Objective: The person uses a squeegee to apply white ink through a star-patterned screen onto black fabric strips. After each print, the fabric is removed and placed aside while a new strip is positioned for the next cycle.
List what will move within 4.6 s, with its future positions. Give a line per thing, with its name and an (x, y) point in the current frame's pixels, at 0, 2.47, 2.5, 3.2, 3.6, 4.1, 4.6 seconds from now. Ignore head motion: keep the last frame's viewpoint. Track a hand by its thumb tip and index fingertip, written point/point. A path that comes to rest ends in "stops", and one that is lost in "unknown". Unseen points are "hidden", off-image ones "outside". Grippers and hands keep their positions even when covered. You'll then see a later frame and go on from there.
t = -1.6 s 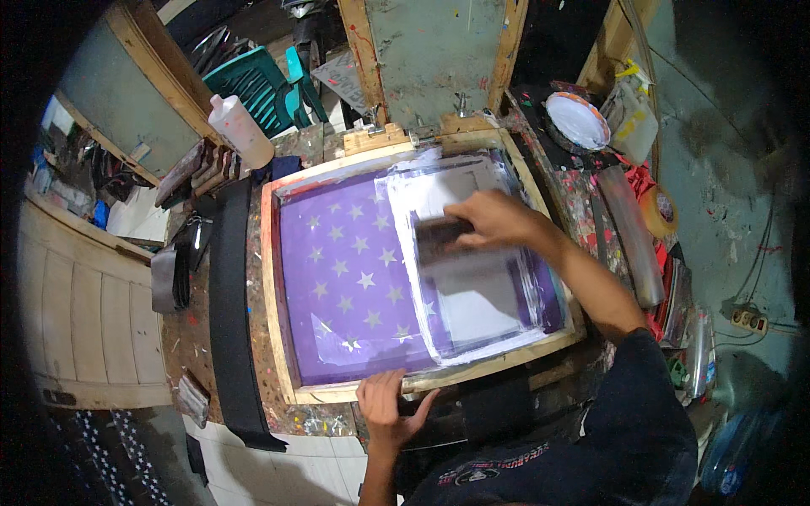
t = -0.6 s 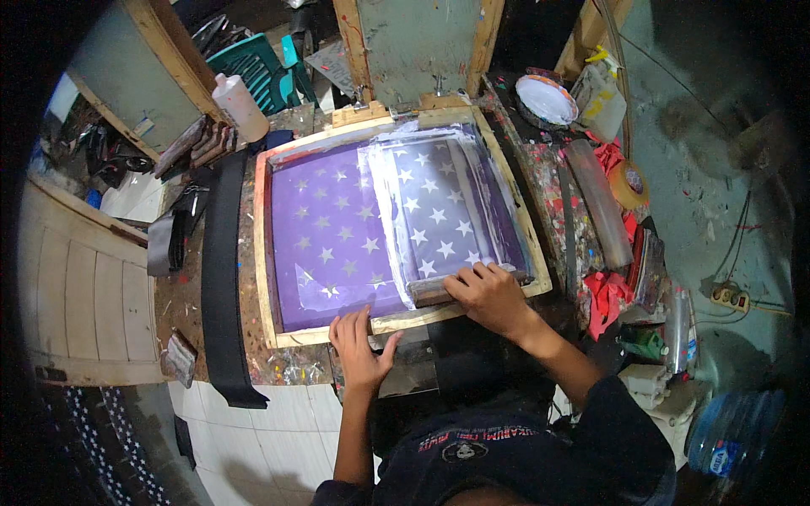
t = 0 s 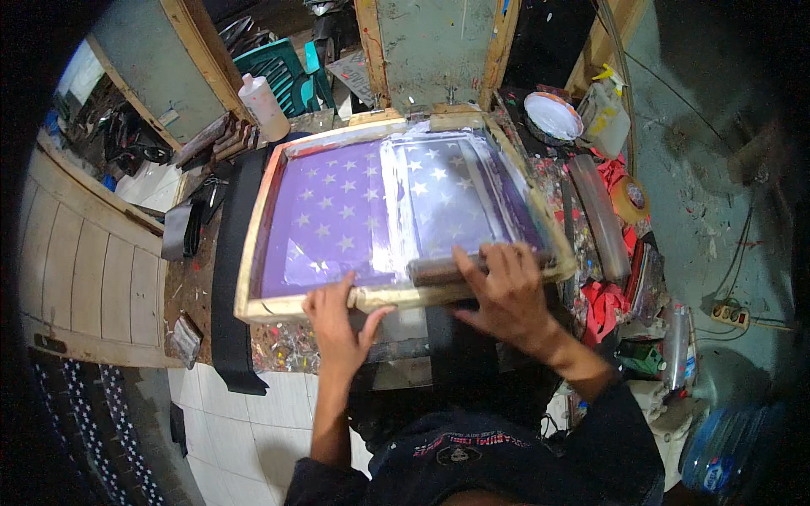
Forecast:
wooden squeegee: (466, 268) hidden hidden hidden hidden (462, 270) (452, 228)
wood-framed purple star screen: (397, 213) (374, 71) (374, 68) (368, 70) (363, 66) (393, 217) (396, 227)
left hand: (389, 307)/(349, 272) (217, 239)/(197, 236) (255, 244)/(235, 233) (442, 296)/(423, 228) (441, 292)/(425, 227) (402, 320)/(379, 280) (405, 330)/(387, 305)
right hand: (452, 307)/(458, 247) (435, 20)/outside (435, 21)/outside (420, 13)/outside (418, 23)/outside (452, 288)/(463, 247) (456, 232)/(456, 217)

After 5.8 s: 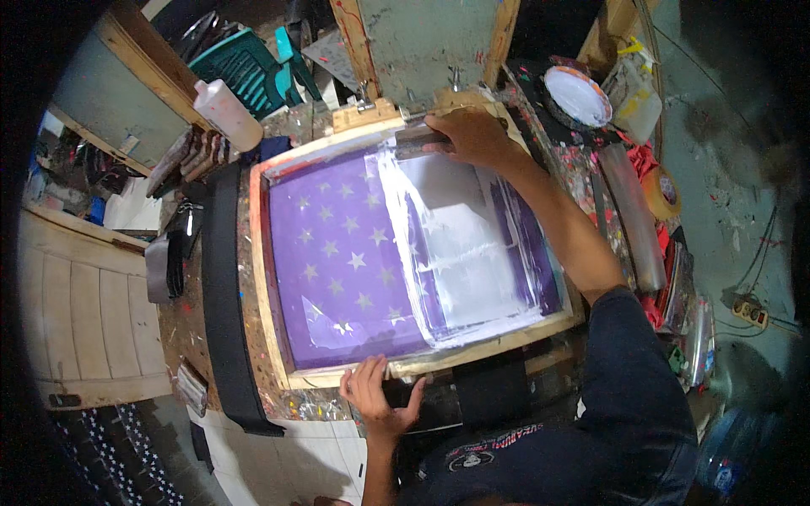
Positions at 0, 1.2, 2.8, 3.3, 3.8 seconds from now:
wooden squeegee: (437, 139) (509, 127) hidden hidden hidden
wood-framed purple star screen: (405, 247) (386, 188) (350, 72) (343, 60) (355, 68)
black fabric strip: (490, 392) (490, 392) (309, 287) (345, 274) (361, 273)
left hand: (420, 380)/(383, 360) (344, 280)/(275, 261) (338, 311)/(297, 271) (384, 284)/(316, 247) (365, 272)/(337, 266)
right hand: (430, 152)/(438, 130) (501, 209)/(499, 63) unknown

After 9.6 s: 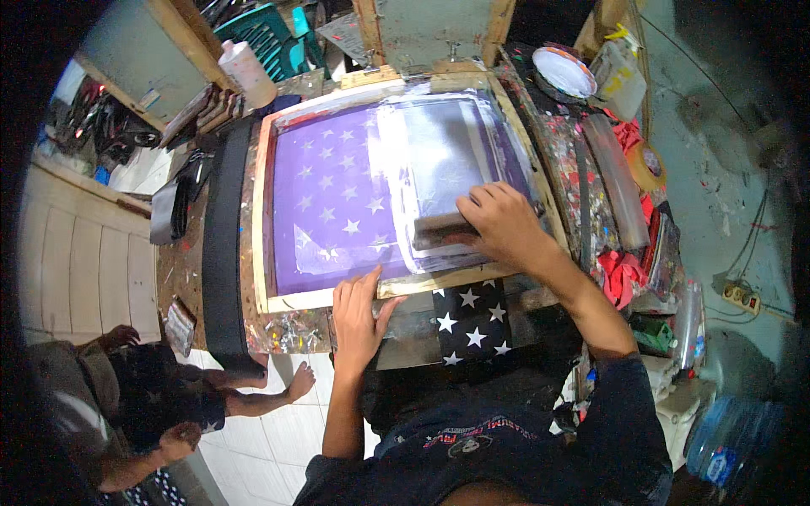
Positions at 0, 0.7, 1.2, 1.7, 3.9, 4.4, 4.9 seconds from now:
wooden squeegee: (461, 225) (425, 95) (443, 163) (424, 118) hidden hidden (719, 44)
wood-framed purple star screen: (399, 190) (399, 190) (399, 190) (399, 190) hidden hidden (641, 51)
black fabric strip: (471, 316) (471, 316) (471, 316) (471, 316) (429, 239) (391, 280) (523, 237)
left hand: (399, 300)/(376, 266) (395, 310)/(378, 286) (402, 317)/(377, 290) (393, 321)/(357, 290) (351, 94)/(344, 88) (192, 220)/(188, 219) (480, 147)/(470, 148)
right hand: (464, 231)/(466, 207) (415, 106)/(426, 86) (432, 167)/(434, 143) (425, 132)/(425, 108) unknown

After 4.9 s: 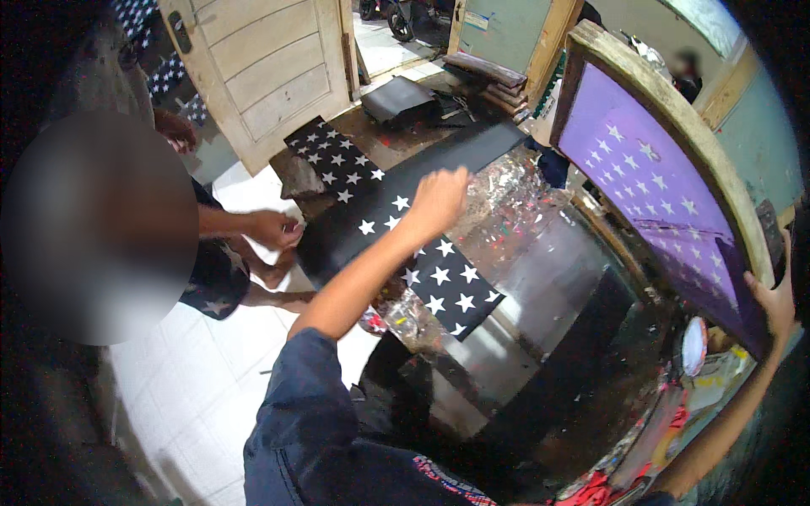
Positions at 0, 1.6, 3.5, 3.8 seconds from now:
left hand: (459, 187)/(455, 184) (565, 375)/(588, 332) (540, 378)/(581, 332) (538, 381)/(572, 340)
right hand: (753, 273)/(782, 223) (745, 255)/(767, 219) unknown

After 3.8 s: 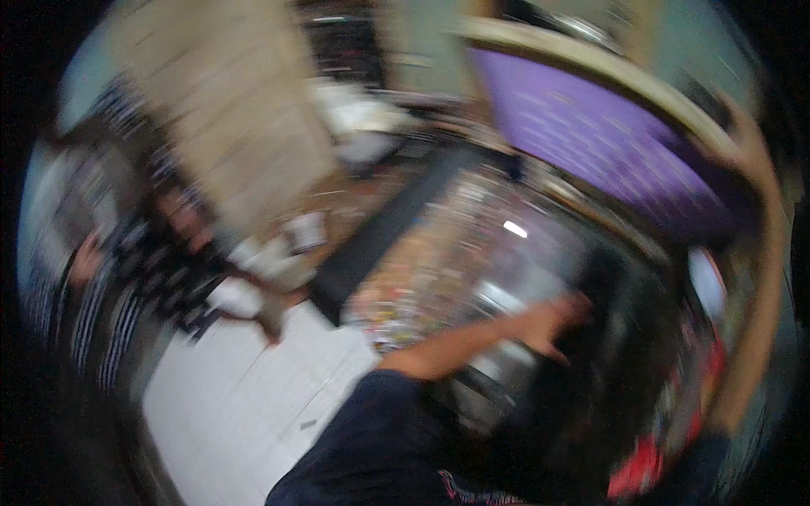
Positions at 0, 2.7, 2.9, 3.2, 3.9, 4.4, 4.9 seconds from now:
wooden squeegee: (711, 108) hidden hidden (654, 312) (594, 347) (623, 238) (622, 241)
wood-framed purple star screen: (614, 145) hidden (626, 160) (594, 251) (556, 300) stops
left hand: (562, 364)/(583, 317) (606, 297)/(612, 250) (616, 278)/(611, 236) (552, 323)/(549, 267) (512, 382)/(520, 351) (505, 385)/(506, 356) (507, 389)/(506, 350)

